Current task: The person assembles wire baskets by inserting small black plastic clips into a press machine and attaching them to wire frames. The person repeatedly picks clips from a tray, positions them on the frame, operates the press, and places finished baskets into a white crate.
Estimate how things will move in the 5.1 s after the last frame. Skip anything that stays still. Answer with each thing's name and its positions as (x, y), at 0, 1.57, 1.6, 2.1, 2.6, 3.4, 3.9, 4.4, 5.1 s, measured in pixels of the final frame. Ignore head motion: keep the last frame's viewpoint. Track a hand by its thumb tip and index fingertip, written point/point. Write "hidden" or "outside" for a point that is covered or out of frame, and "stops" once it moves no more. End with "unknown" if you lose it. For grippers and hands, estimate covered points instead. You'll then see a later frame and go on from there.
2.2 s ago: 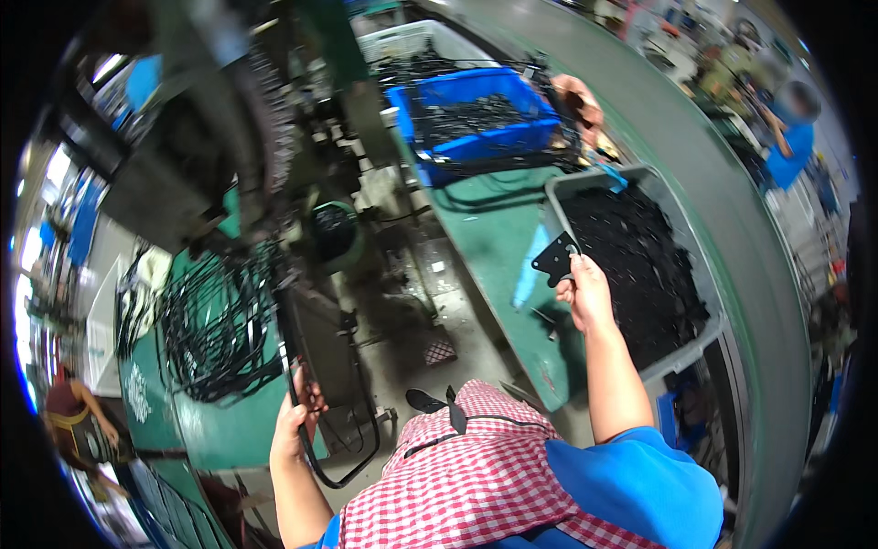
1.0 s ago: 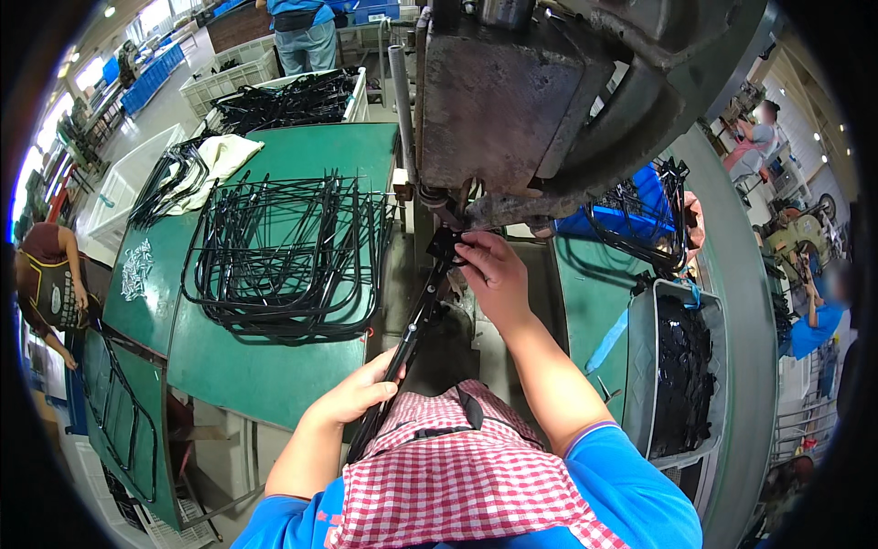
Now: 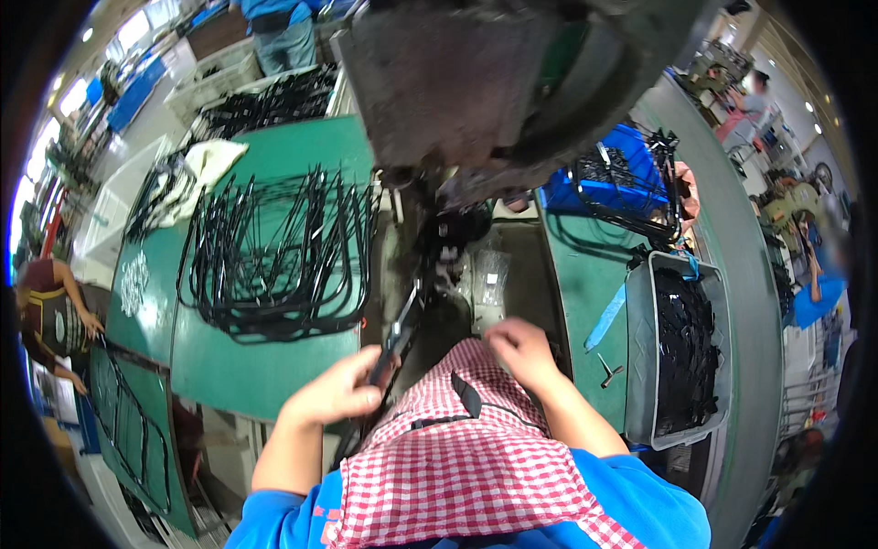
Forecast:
black U-shaped wire frame: (398, 336) (634, 152) (632, 152) (630, 173) stops
black U-shaped wire frame: hidden hidden hidden hidden (258, 270) (235, 265) (308, 429) (435, 363) (411, 336)
left hand: (382, 399)/(397, 367) (571, 195)/(559, 162) (570, 198)/(557, 164) (530, 297)/(533, 272) (202, 316)/(197, 319) (115, 343)/(152, 288) (297, 500)/(323, 386) (450, 416)/(446, 376) (427, 363)/(429, 335)
right hand: (495, 340)/(491, 330) (662, 211)/(676, 206) (660, 210)/(675, 206) (613, 251)/(609, 247) (331, 284)/(338, 274) (374, 318)/(375, 311) (475, 262)/(476, 257) (456, 213)/(456, 197) (453, 224)/(452, 215)

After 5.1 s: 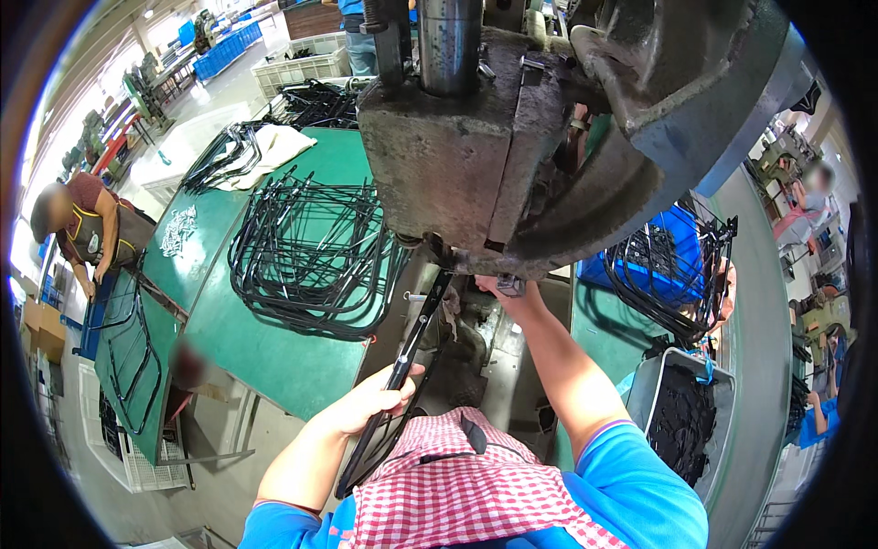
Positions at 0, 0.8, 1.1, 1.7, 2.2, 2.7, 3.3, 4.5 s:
black U-shaped wire frame: (402, 368) (407, 367) (399, 387) (405, 375) (408, 375) (393, 372) (395, 359) (399, 362)
flat black plastic clip: hidden hidden hidden hidden hidden (564, 336) (453, 272) (459, 278)
left hand: (402, 397)/(422, 371) (408, 392)/(423, 372) (378, 395)/(405, 373) (374, 386)/(396, 366) (379, 385)/(398, 366) (381, 383)/(403, 367) (380, 380)/(406, 366) (390, 381)/(413, 363)
right hand: (482, 274)/(484, 265) (451, 270)/(455, 264) (435, 281)/(441, 269) (632, 435)/(650, 433) (661, 433)/(656, 432) (586, 335)/(582, 325) (471, 260)/(476, 264) (469, 264)/(480, 252)

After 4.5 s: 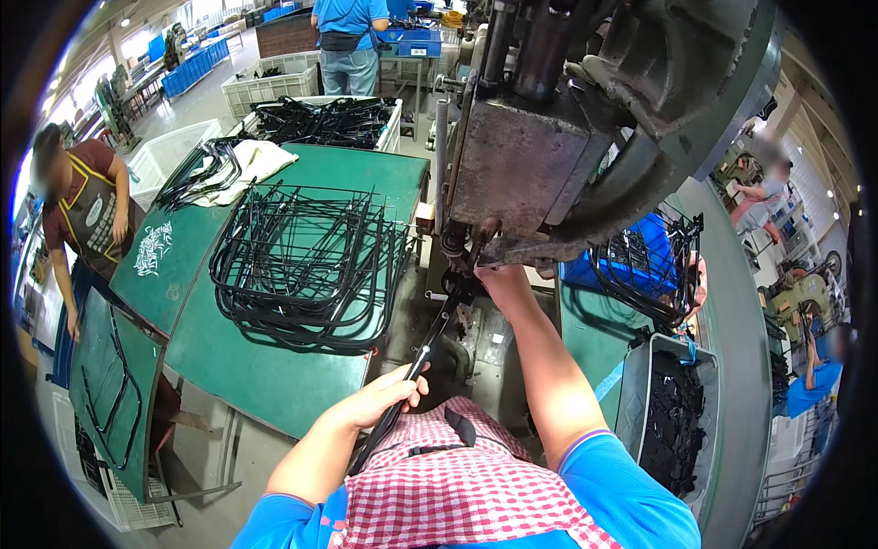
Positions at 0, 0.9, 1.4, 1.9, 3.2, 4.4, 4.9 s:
black U-shaped wire frame: (418, 368) (429, 453) (543, 467) (447, 413) (414, 365) (426, 390) (453, 397)
flat black plastic clip: (462, 284) (175, 405) (479, 413) hidden hidden hidden hidden
left hand: (416, 385)/(429, 369) (320, 546)/(391, 532) (483, 457)/(459, 416) (444, 475)/(448, 425) (399, 411)/(414, 372) (408, 414)/(409, 365) (431, 415)/(419, 363)
right hand: (473, 269)/(480, 258) (595, 379)/(541, 395) (587, 478)/(567, 452) (455, 374)/(439, 379) (489, 271)/(504, 263) (586, 368)/(606, 345) (652, 431)/(665, 430)

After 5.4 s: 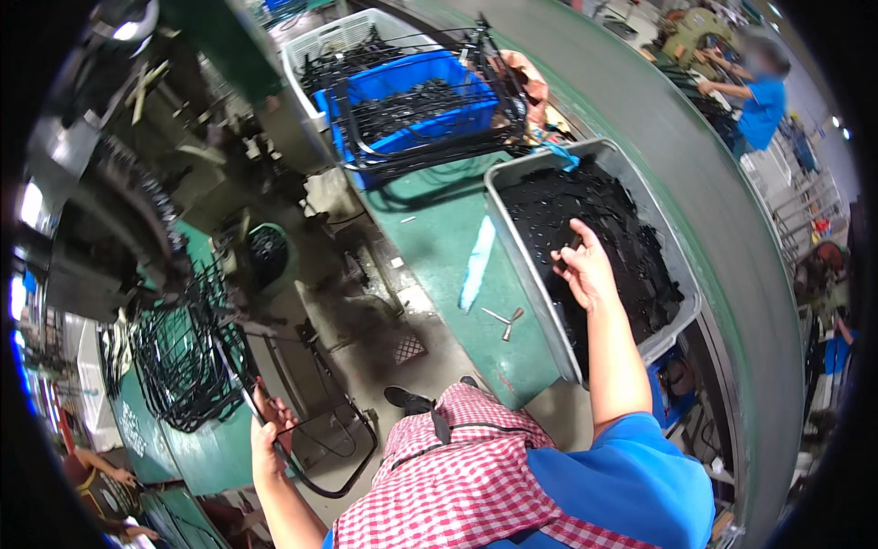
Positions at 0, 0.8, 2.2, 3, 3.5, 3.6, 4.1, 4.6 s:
black U-shaped wire frame: (295, 405) (242, 390) (241, 390) (279, 382) (533, 113) (497, 87) (424, 101) hidden
flat black plastic clip: (568, 253) (245, 297) (245, 297) (313, 245) hidden hidden hidden hidden
left hand: (271, 428)/(261, 378) (244, 438)/(260, 395) (245, 421)/(260, 388) (248, 464)/(245, 376) (349, 182)/(325, 154) (354, 167)/(348, 152) (354, 169)/(335, 144) (358, 134)/(351, 131)
right hand: (561, 250)/(569, 227) (252, 288)/(250, 266) (237, 275)/(240, 266) (316, 419)/(311, 403) (590, 398)/(560, 404) (651, 246)/(623, 253) (523, 100)/(525, 96) (515, 101)/(512, 104)

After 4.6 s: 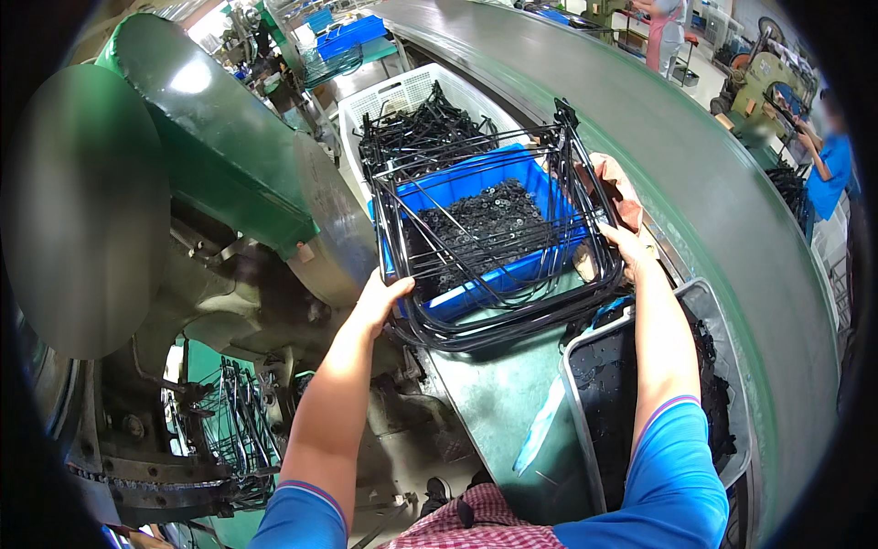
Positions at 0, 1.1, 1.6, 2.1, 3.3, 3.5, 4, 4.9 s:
stack of black wire frames: (494, 240) (563, 307) outside outside hidden hidden hidden outside
left hand: (413, 278)/(406, 265) (406, 384)/(412, 306) unknown
right hand: (601, 228)/(596, 227) (691, 389)/(719, 348) (694, 530)/(698, 505) outside unknown

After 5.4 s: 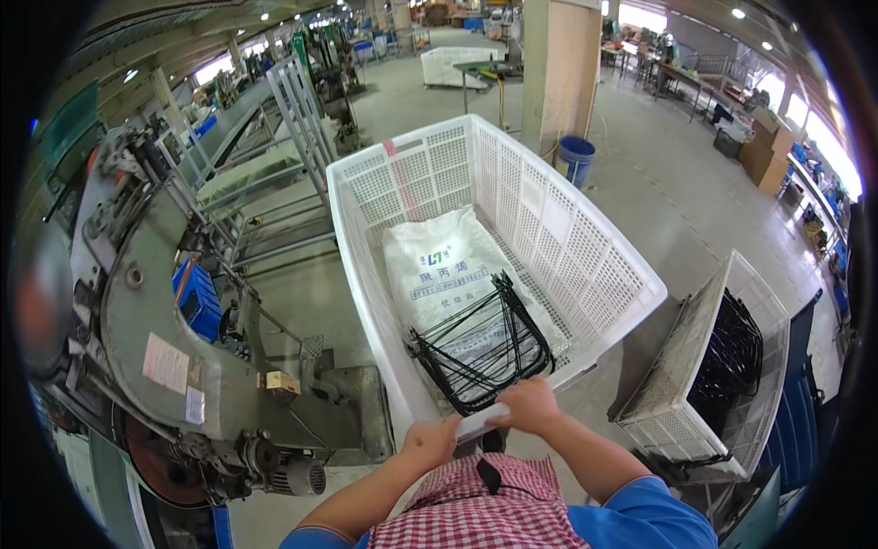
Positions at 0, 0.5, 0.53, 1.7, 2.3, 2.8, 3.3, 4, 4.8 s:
large white plastic crate: (473, 274) (484, 324) (487, 329) (542, 437) (620, 515) stops
left hand: (454, 438)/(457, 422) (491, 493)/(494, 484) (496, 500)/(500, 490) outside outside unknown
right hand: (489, 424)/(505, 405) (529, 482)/(539, 457) (533, 487)/(543, 464) outside outside unknown

